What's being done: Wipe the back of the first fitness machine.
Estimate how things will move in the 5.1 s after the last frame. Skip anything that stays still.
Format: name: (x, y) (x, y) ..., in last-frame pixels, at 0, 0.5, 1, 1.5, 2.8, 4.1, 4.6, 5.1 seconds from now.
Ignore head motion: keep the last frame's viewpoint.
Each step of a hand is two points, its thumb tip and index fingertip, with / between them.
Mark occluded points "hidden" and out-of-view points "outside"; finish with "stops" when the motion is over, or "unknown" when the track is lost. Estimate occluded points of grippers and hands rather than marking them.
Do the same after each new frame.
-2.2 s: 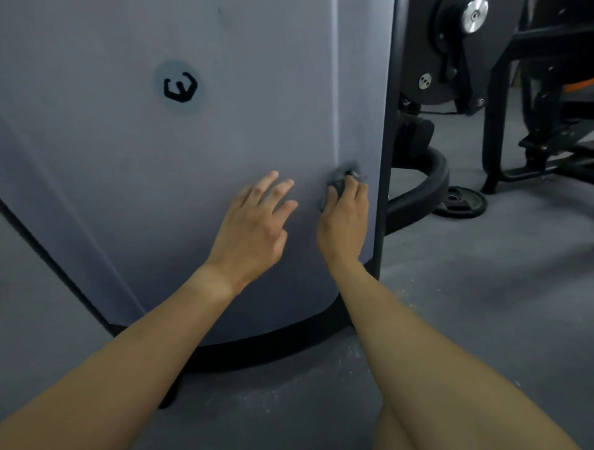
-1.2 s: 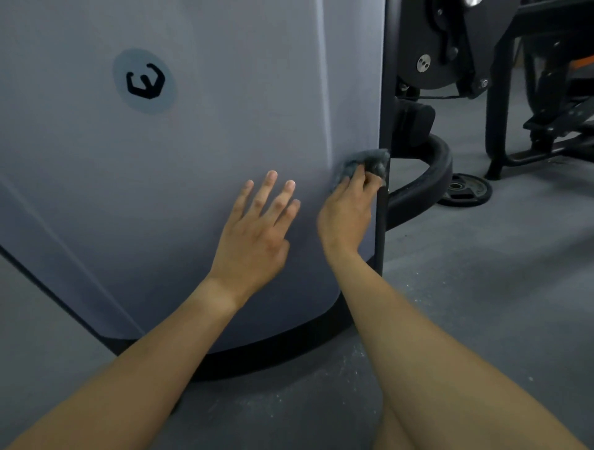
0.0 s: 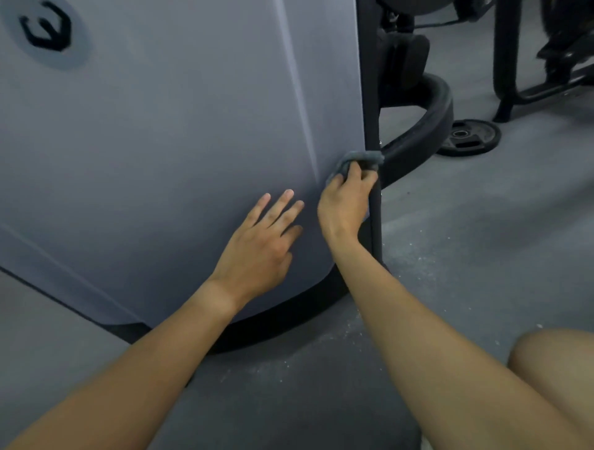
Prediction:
small blue-grey cleaning cloth: (359, 163) (363, 194) (336, 206) (244, 216) (66, 274) (103, 326) (85, 280) (147, 287)
left hand: (282, 244)/(294, 223) (284, 244)/(289, 235) (263, 253)/(269, 250) (185, 266)/(189, 269) (48, 346)/(44, 357) (20, 375)/(29, 361) (57, 355)/(62, 340) (116, 326)/(109, 323)
right hand: (344, 173)/(347, 162) (347, 203)/(352, 196) (332, 204)/(334, 206) (239, 227)/(244, 218) (105, 298)/(87, 293) (131, 340)/(123, 335) (111, 287)/(90, 284) (173, 303)/(155, 303)

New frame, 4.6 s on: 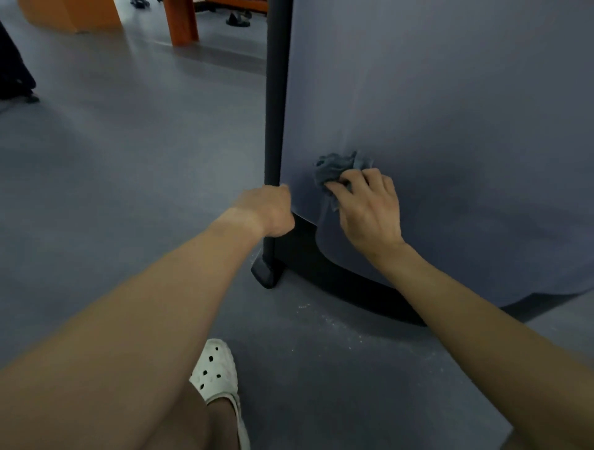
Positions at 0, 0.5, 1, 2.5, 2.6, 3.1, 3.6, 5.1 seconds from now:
small blue-grey cleaning cloth: (339, 170) (362, 208) (524, 244) (580, 282) (549, 295) (586, 282) (467, 312) (542, 319)
left hand: (280, 211)/(281, 201) (331, 223)/(328, 216) (402, 234)/(382, 242) (472, 272)/(445, 273) (470, 275)/(444, 276) (489, 293)/(462, 292) (452, 287)/(427, 289) (454, 305)/(430, 308)
right hand: (352, 190)/(340, 176) (372, 236)/(359, 225) (512, 251)/(522, 248) (577, 283)/(576, 279) (552, 296)/(549, 296) (590, 285)/(588, 282) (500, 305)/(486, 306) (532, 316)/(515, 315)

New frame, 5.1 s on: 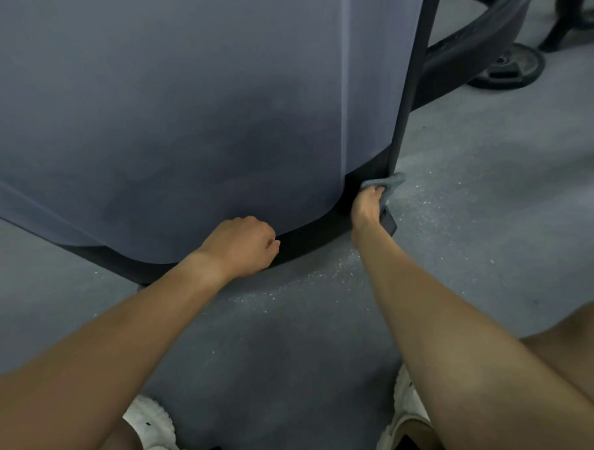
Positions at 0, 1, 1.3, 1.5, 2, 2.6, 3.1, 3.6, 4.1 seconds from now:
small blue-grey cleaning cloth: (385, 186) (278, 247) (255, 256) (244, 255) (193, 275) (126, 281) (106, 277) (213, 267) (124, 277)
left hand: (278, 236)/(260, 253) (229, 267)/(228, 269) (238, 272)/(246, 261) (232, 269)/(240, 252) (157, 290)/(168, 282) (95, 299)/(105, 296) (104, 310)/(107, 315) (175, 287)/(180, 288) (136, 301)/(138, 306)
right hand: (373, 190)/(369, 194) (277, 229)/(285, 252) (253, 239)/(255, 260) (252, 241)/(251, 248) (203, 264)/(189, 268) (106, 274)/(121, 272) (128, 282)/(102, 261) (235, 257)/(211, 257) (152, 284)/(121, 265)

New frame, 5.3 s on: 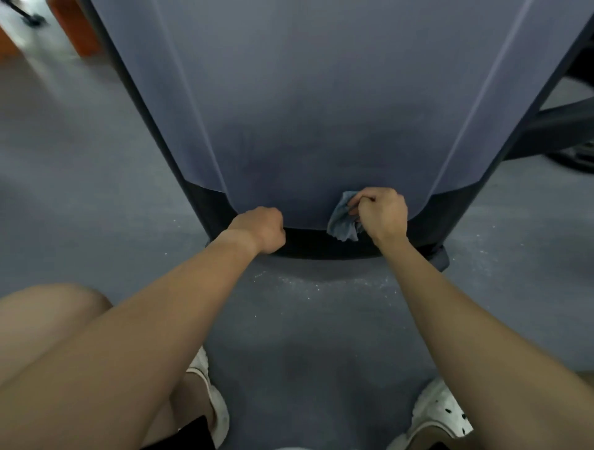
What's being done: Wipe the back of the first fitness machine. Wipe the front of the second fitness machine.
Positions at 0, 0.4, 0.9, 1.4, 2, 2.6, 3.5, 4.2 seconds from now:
small blue-grey cleaning cloth: (344, 218) (254, 207) (183, 186) (178, 186) (125, 158) (51, 155) outside outside
left hand: (277, 230)/(276, 236) (221, 220)/(218, 226) (172, 236)/(174, 236) (171, 234)/(175, 236) (127, 170)/(113, 151) (41, 128)/(34, 128) outside outside
right hand: (369, 206)/(349, 207) (274, 202)/(256, 195) (204, 200)/(185, 175) (188, 187)/(177, 179) (135, 162)/(121, 158) (40, 106)/(55, 130) outside outside

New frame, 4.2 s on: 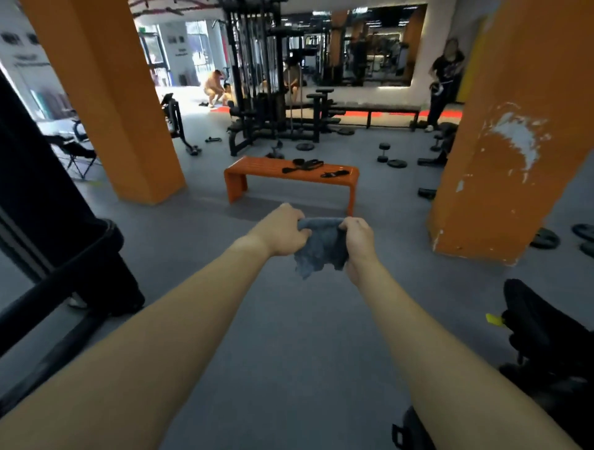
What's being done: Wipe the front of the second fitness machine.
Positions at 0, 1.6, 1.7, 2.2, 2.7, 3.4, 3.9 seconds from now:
small blue-grey cleaning cloth: (321, 244) outside outside outside outside hidden hidden
left hand: (307, 231)/(298, 239) outside outside unknown
right hand: (342, 227)/(339, 225) outside outside outside unknown

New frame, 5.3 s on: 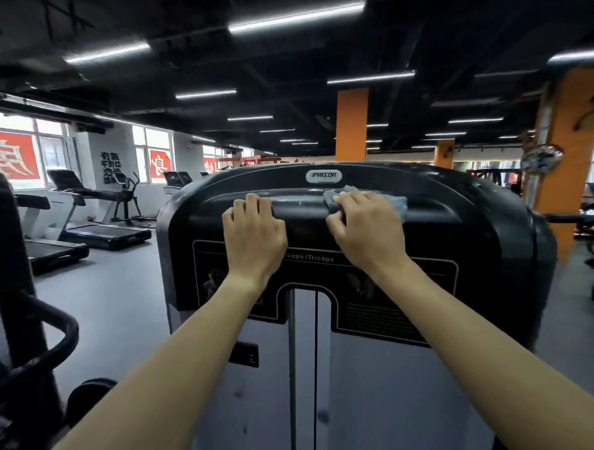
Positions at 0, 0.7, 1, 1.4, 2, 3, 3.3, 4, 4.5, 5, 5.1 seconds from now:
small blue-grey cleaning cloth: (366, 203) (317, 211) (279, 212) (246, 210) (222, 211) (224, 216) (224, 216) (345, 218) (402, 228) (421, 230) (446, 233)
left hand: (268, 221)/(265, 215) (226, 232)/(228, 224) (203, 235)/(206, 219) (190, 247)/(195, 225) (174, 257)/(185, 234) (173, 264)/(184, 239) (183, 264)/(191, 242) (280, 255)/(292, 228) (328, 259)/(337, 222) (336, 261)/(339, 225) (336, 260)/(339, 225)
right hand: (340, 214)/(343, 209) (280, 207)/(290, 199) (260, 233)/(263, 207) (217, 219)/(224, 197) (205, 232)/(205, 205) (209, 240)/(208, 209) (200, 239)/(204, 209) (319, 242)/(323, 206) (374, 247)/(377, 210) (393, 247)/(394, 212) (422, 249)/(428, 215)

